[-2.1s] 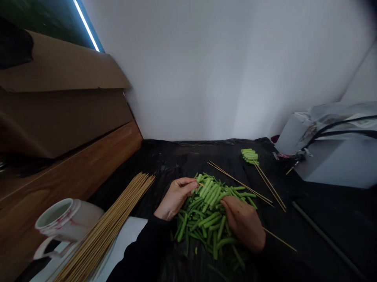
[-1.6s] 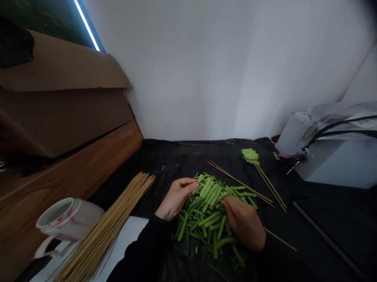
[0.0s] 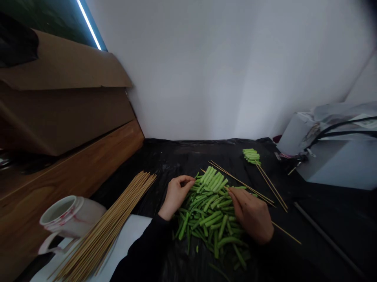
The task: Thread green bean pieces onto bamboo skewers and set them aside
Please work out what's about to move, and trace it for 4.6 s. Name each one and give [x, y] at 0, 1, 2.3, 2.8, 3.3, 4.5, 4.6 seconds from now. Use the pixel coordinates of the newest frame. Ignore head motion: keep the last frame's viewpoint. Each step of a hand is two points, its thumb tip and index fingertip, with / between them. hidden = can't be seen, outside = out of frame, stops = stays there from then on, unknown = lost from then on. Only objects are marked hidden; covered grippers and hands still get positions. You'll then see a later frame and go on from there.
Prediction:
bamboo skewer loaded with green beans: [216, 182] [213, 184] [210, 187] stops
green bean piece: [206, 175] [204, 177] [199, 181] stops
left hand: [196, 181]/[196, 181] [196, 178]/[197, 174] [193, 176]/[194, 173] [193, 176]/[193, 173] [193, 177]/[193, 174] [195, 178]/[196, 177] [195, 178]/[196, 177]
right hand: [231, 196]/[227, 190] [230, 198]/[224, 192] [227, 200]/[222, 194] [227, 200]/[221, 195] [227, 201]/[222, 198] [227, 202]/[221, 201] [227, 202]/[222, 201]

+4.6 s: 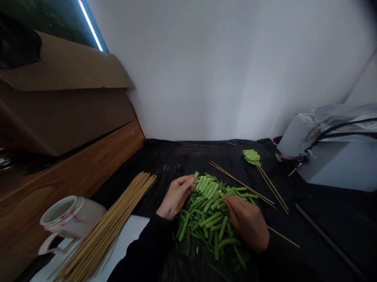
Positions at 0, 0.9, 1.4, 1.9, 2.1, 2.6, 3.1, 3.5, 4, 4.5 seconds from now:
left hand: [196, 179]/[196, 178] [196, 180]/[197, 179] [196, 180]/[198, 179] [197, 181]/[199, 179] [197, 181]/[199, 179] [197, 182]/[199, 179] [198, 182]/[199, 180] [203, 188]/[201, 186] [204, 184]/[202, 190] [206, 190]/[202, 191]
right hand: [227, 203]/[222, 202] [226, 204]/[221, 204] [226, 204]/[223, 208] [226, 205]/[221, 204] [226, 205]/[220, 205] [226, 204]/[222, 206] [225, 204]/[222, 210] stops

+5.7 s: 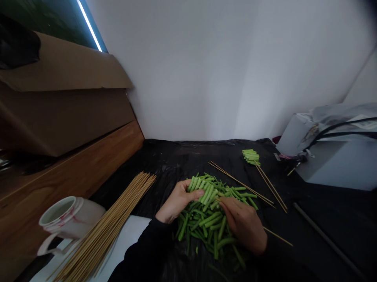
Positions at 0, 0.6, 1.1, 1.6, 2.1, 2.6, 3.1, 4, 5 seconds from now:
bamboo skewer loaded with green beans: [207, 192] [206, 192] [206, 192] [197, 182] [198, 181] [209, 163] [259, 148] [255, 156] [254, 158]
green bean piece: [195, 183] [195, 183] [194, 184] [187, 177] [187, 176] [199, 157] hidden hidden hidden
green bean piece: [191, 183] [192, 182] [192, 183] [184, 176] [184, 175] [196, 155] hidden hidden hidden
left hand: [205, 193]/[204, 191] [204, 190]/[204, 193] [207, 192]/[205, 187] [199, 184]/[194, 177] [202, 187]/[195, 174] [197, 179]/[189, 168] [197, 179]/[194, 170] [193, 179]/[193, 176] [184, 196]/[181, 195]
right hand: [224, 205]/[220, 210] [223, 205]/[221, 212] [223, 205]/[219, 209] [226, 204]/[219, 198] [226, 203]/[219, 198] [242, 190]/[235, 181] [277, 175]/[274, 174] [273, 179]/[268, 174] [244, 186]/[242, 187]

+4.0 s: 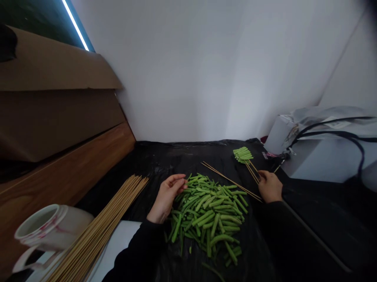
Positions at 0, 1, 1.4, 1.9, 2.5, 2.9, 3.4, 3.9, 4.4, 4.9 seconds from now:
bamboo skewer: [232, 182] [233, 184] [235, 186] [231, 179] [234, 186] [217, 198] [208, 200] [231, 196] [239, 205] [238, 208]
curved green bean piece: hidden [176, 198] [176, 199] [174, 181] [190, 184] [191, 182] [190, 183] [187, 182] stops
left hand: [186, 180]/[185, 177] [177, 198]/[174, 197] [177, 200]/[175, 198] [174, 177]/[173, 175] [189, 182]/[187, 179] [191, 183]/[189, 180] [193, 186]/[191, 182] [187, 181]/[191, 182] [187, 181]/[187, 178] [188, 183]/[187, 177]
right hand: [261, 177]/[257, 172] [235, 184]/[233, 186] [237, 185]/[235, 187] [237, 182]/[232, 183] [236, 184]/[230, 177] [202, 189]/[203, 190] [202, 193]/[204, 200] [217, 183]/[220, 178] [220, 191]/[213, 184] [218, 194]/[211, 187]

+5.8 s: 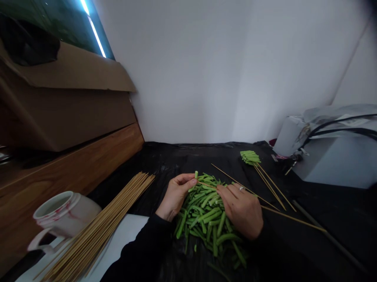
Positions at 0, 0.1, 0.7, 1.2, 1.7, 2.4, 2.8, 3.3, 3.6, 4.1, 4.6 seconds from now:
bamboo skewer: [251, 203] [252, 203] [252, 204] [252, 208] [250, 209] [248, 210] [249, 203] [249, 201] [248, 201] [249, 205] [249, 205]
curved green bean piece: [196, 179] [197, 179] [197, 179] [199, 181] [200, 182] [207, 186] [210, 181] [208, 183] stops
green bean piece: hidden hidden hidden hidden hidden hidden hidden [193, 189] [192, 189] [194, 177] [195, 178]
left hand: [198, 181]/[196, 177] [198, 181]/[195, 177] [198, 180]/[197, 178] [200, 182]/[199, 180] [201, 183]/[199, 180] [209, 190]/[207, 187] [190, 177]/[190, 179] [192, 191]/[194, 190] [193, 191]/[195, 190] [195, 179]/[194, 175] [196, 180]/[195, 175]
right hand: [221, 193]/[216, 188] [221, 193]/[216, 189] [223, 193]/[217, 189] [222, 195]/[218, 198] [220, 195]/[217, 197] [219, 197]/[214, 198] [226, 192]/[219, 188] stops

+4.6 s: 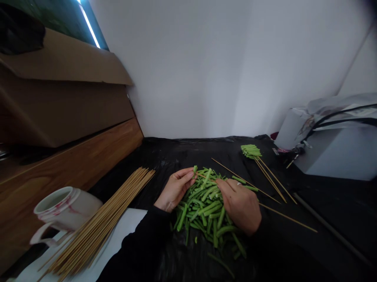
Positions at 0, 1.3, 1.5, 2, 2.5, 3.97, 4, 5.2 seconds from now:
left hand: [195, 174]/[194, 169] [197, 178]/[196, 174] [198, 178]/[197, 175] [190, 171]/[189, 168] [190, 180]/[190, 176] [198, 177]/[200, 173] [198, 177]/[200, 173] [196, 178]/[196, 176]

